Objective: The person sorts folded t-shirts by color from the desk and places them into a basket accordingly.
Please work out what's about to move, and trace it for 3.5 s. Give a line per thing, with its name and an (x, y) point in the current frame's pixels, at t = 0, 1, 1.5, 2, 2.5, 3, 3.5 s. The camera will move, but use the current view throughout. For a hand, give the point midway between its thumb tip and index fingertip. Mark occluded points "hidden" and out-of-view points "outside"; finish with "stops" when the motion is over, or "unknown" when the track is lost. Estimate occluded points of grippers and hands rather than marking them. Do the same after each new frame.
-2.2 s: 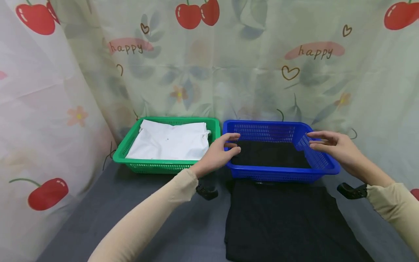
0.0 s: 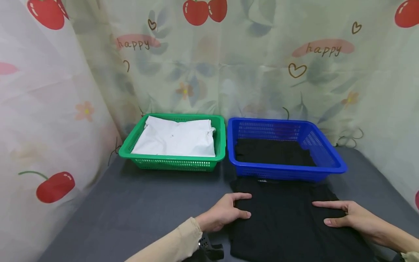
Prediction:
folded black t-shirt: (292, 221) (291, 219) (292, 218) (290, 214) (294, 202) (290, 170) (281, 140)
left hand: (251, 203) (251, 204) (252, 201) (251, 192) (247, 180) (238, 153) (237, 129)
right hand: (314, 208) (314, 208) (314, 207) (312, 202) (324, 185) (324, 153) (311, 126)

